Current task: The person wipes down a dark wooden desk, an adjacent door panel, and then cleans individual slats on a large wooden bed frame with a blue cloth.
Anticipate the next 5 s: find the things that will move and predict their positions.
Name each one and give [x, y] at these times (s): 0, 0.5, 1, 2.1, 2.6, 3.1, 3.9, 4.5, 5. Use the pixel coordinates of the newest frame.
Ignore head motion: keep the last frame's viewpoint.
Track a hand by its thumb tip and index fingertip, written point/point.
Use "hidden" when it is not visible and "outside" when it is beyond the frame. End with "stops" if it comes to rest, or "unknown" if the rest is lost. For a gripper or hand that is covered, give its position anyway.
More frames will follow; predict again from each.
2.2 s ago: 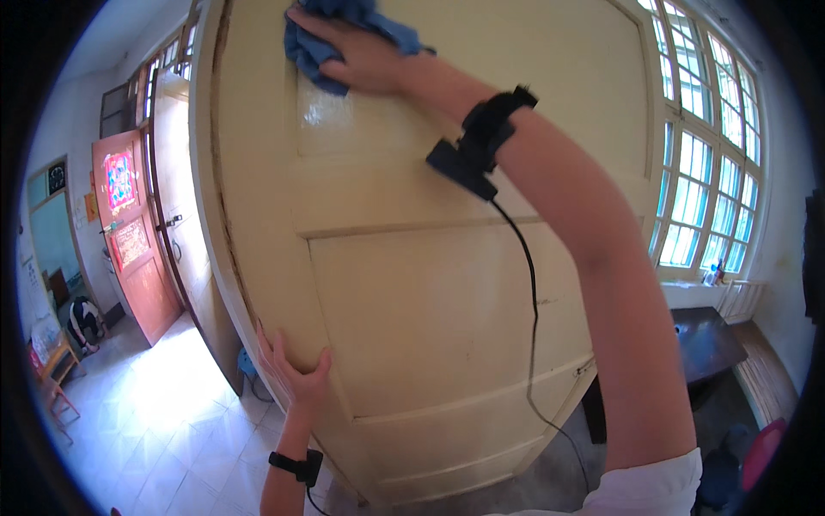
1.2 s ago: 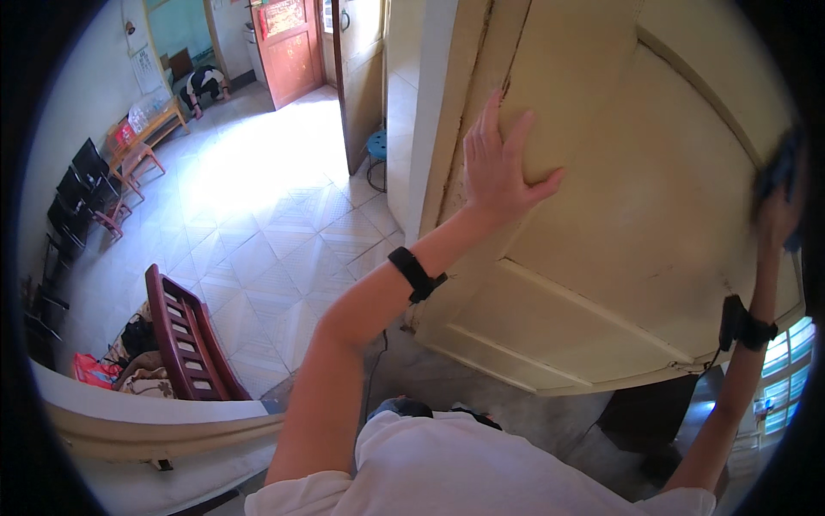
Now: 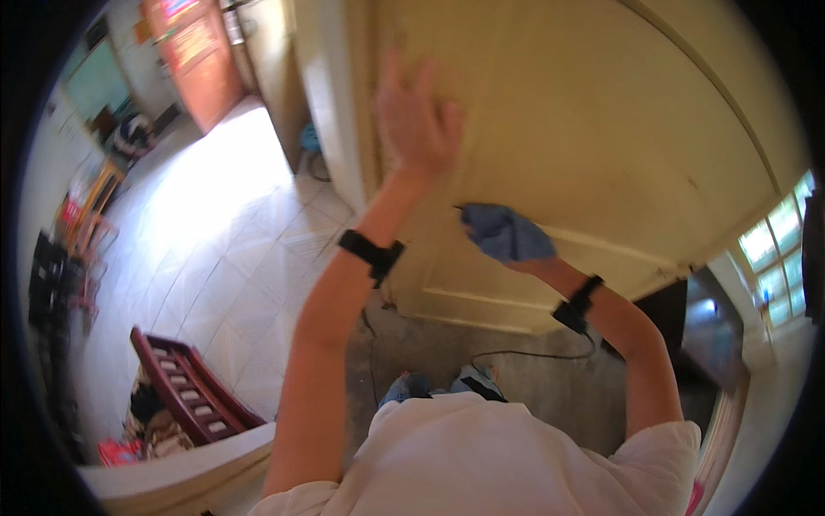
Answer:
blue cloth: [507, 233] [508, 244] [609, 307] [595, 451] [449, 491] [515, 513] [652, 327] [691, 378] [626, 325]
left hand: [451, 101]/[430, 62] [496, 231]/[506, 203] [630, 330]/[646, 317] [641, 456]/[634, 448] outside [617, 508]/[613, 505] [675, 359]/[670, 357] [682, 354]/[681, 328] [684, 350]/[685, 334]
right hand: [482, 241]/[469, 219] [536, 254]/[534, 248] [657, 330]/[671, 315] [636, 469]/[629, 455] outside outside [691, 355]/[697, 349] [713, 375]/[716, 373] [683, 346]/[686, 334]

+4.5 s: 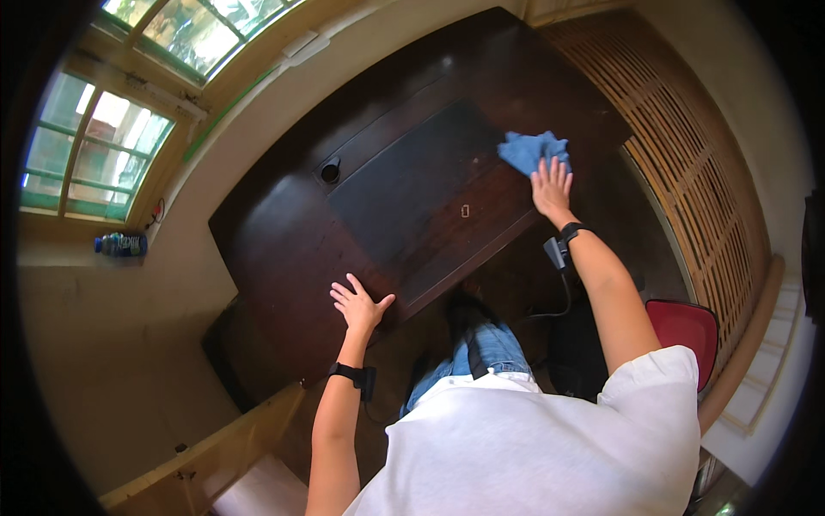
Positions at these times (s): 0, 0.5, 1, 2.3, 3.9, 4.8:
blue cloth: [534, 152] [352, 267] [347, 275] [344, 264] stops
red and black office chair: [644, 346] [644, 346] [644, 346] [646, 359] [556, 335] [526, 339]
left hand: [392, 297]/[349, 276] [376, 307]/[352, 290] [395, 314]/[374, 291] [577, 412]/[577, 393] [485, 380]/[475, 367] [391, 377]/[388, 373]
right hand: [529, 180]/[538, 162] [373, 300]/[358, 279] [522, 345]/[521, 337] [657, 409]/[659, 403] [600, 373]/[594, 369] [432, 442]/[428, 441]

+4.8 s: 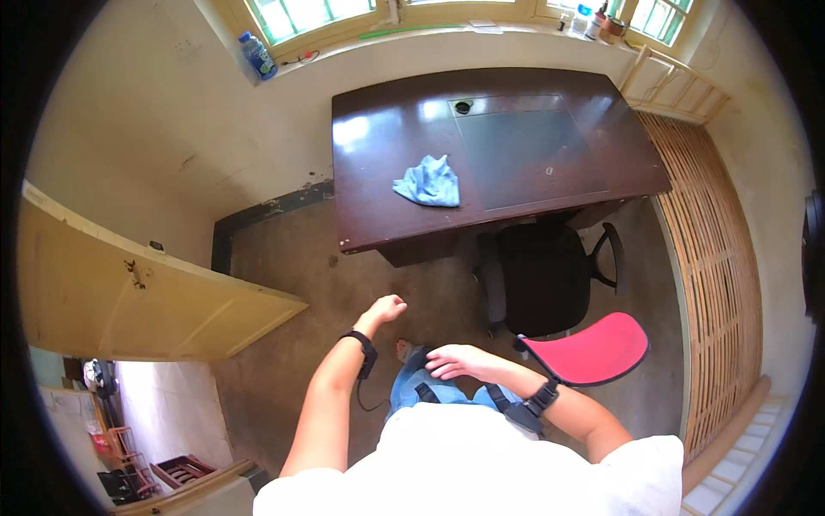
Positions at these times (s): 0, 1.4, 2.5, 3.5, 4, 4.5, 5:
blue cloth: [428, 183] [539, 131] [427, 108] [339, 161] [369, 239] [491, 216] [475, 218]
left hand: [406, 306]/[402, 306] [330, 172]/[328, 184] [330, 175]/[328, 186] [330, 186]/[336, 190] [325, 228]/[330, 238] [365, 214]/[355, 203] [412, 177]/[396, 168]
right hand: [440, 355]/[429, 361] [523, 119]/[542, 123] [411, 107]/[418, 95] [323, 174]/[327, 174] [357, 263]/[344, 253] [479, 239]/[476, 200] [472, 231]/[467, 204]

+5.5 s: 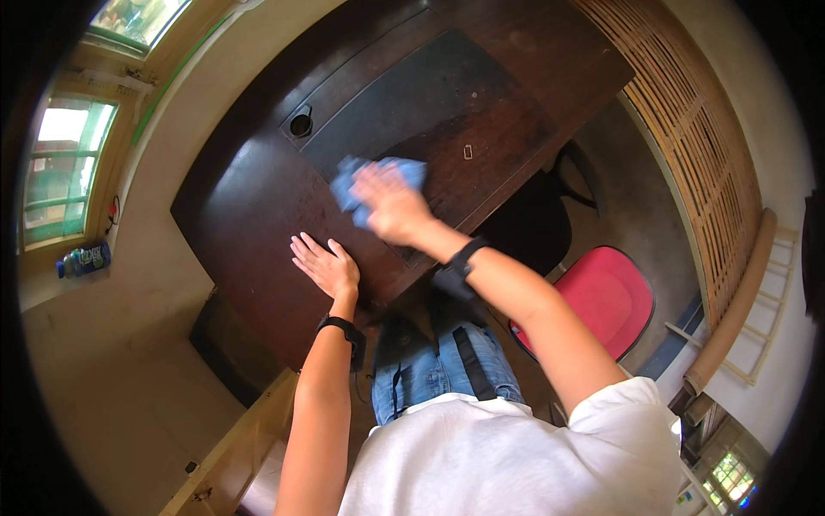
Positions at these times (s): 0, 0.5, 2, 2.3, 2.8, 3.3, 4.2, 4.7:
blue cloth: [374, 184] [542, 77] [319, 310] [392, 262] [692, 299] [697, 374] [723, 258] [694, 176]
left hand: [330, 242]/[301, 234] [337, 241]/[309, 231] [325, 328]/[303, 313] [367, 331]/[350, 314] [539, 353]/[537, 346] [627, 378]/[615, 374] [723, 258]/[719, 255] [699, 185]/[692, 177]
right hand: [373, 213]/[358, 188] [526, 74]/[539, 63] [329, 337]/[307, 320] [401, 278]/[382, 264] [702, 304]/[698, 294] [702, 381]/[707, 373] [735, 257]/[726, 253] [706, 172]/[691, 172]

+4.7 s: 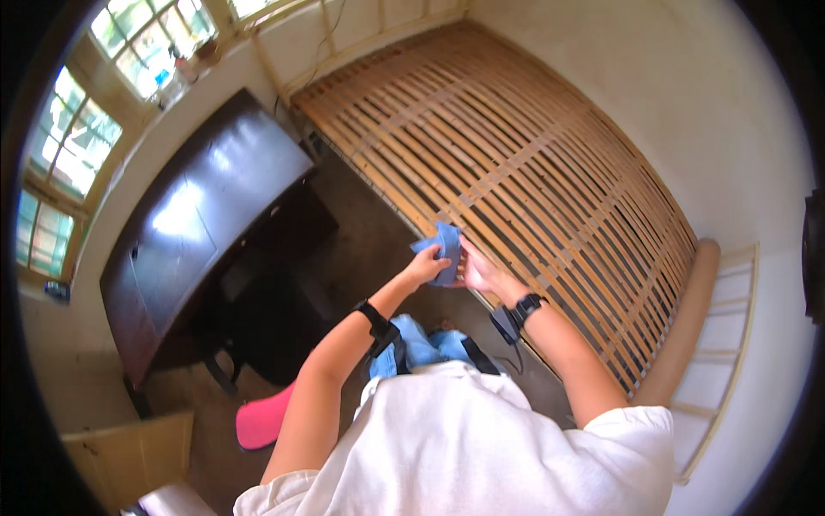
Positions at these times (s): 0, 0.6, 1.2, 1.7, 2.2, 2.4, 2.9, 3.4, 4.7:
blue cloth: [442, 253] [421, 189] [400, 191] [509, 316] [458, 260] [514, 315] [474, 273] [570, 380] [617, 403]
left hand: [450, 264]/[449, 255] [380, 195]/[382, 198] [380, 214]/[379, 207] [410, 217]/[397, 183] [405, 221]/[395, 186] unknown
right hand: [458, 242]/[443, 249] [421, 192]/[418, 182] [406, 206]/[391, 195] [511, 333]/[498, 318] [461, 281]/[456, 260] [512, 333]/[512, 310] [470, 297]/[468, 275] [559, 397]/[568, 380] [609, 417]/[616, 404]

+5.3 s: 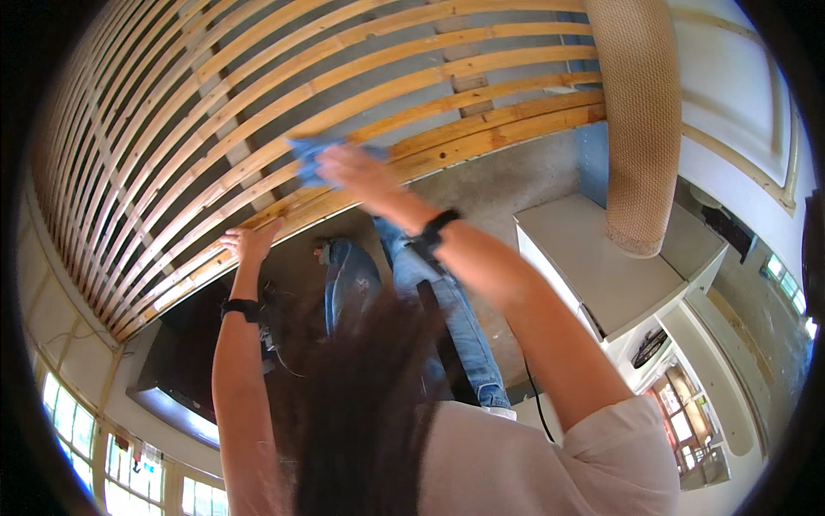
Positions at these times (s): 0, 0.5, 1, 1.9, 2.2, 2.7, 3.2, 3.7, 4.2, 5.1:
blue cloth: [322, 160] [423, 114] [291, 169] [235, 190] [240, 186] [175, 252] [110, 317] [133, 293] [189, 229] [195, 176]
left hand: [282, 224]/[226, 233] [300, 211]/[239, 223] [261, 257]/[241, 237] [233, 258]/[231, 248] [233, 259]/[230, 249] [182, 279]/[161, 270] [112, 318]/[109, 319] [139, 294]/[136, 291] [204, 234]/[200, 230] [234, 286]/[238, 277]
right hand: [340, 180]/[322, 172] [428, 138]/[409, 109] [302, 193]/[278, 168] [265, 199]/[235, 199] [267, 187]/[241, 190] [176, 256]/[170, 248] [138, 280]/[140, 272] [167, 295]/[172, 290] [206, 227]/[211, 214] [214, 178]/[201, 184]

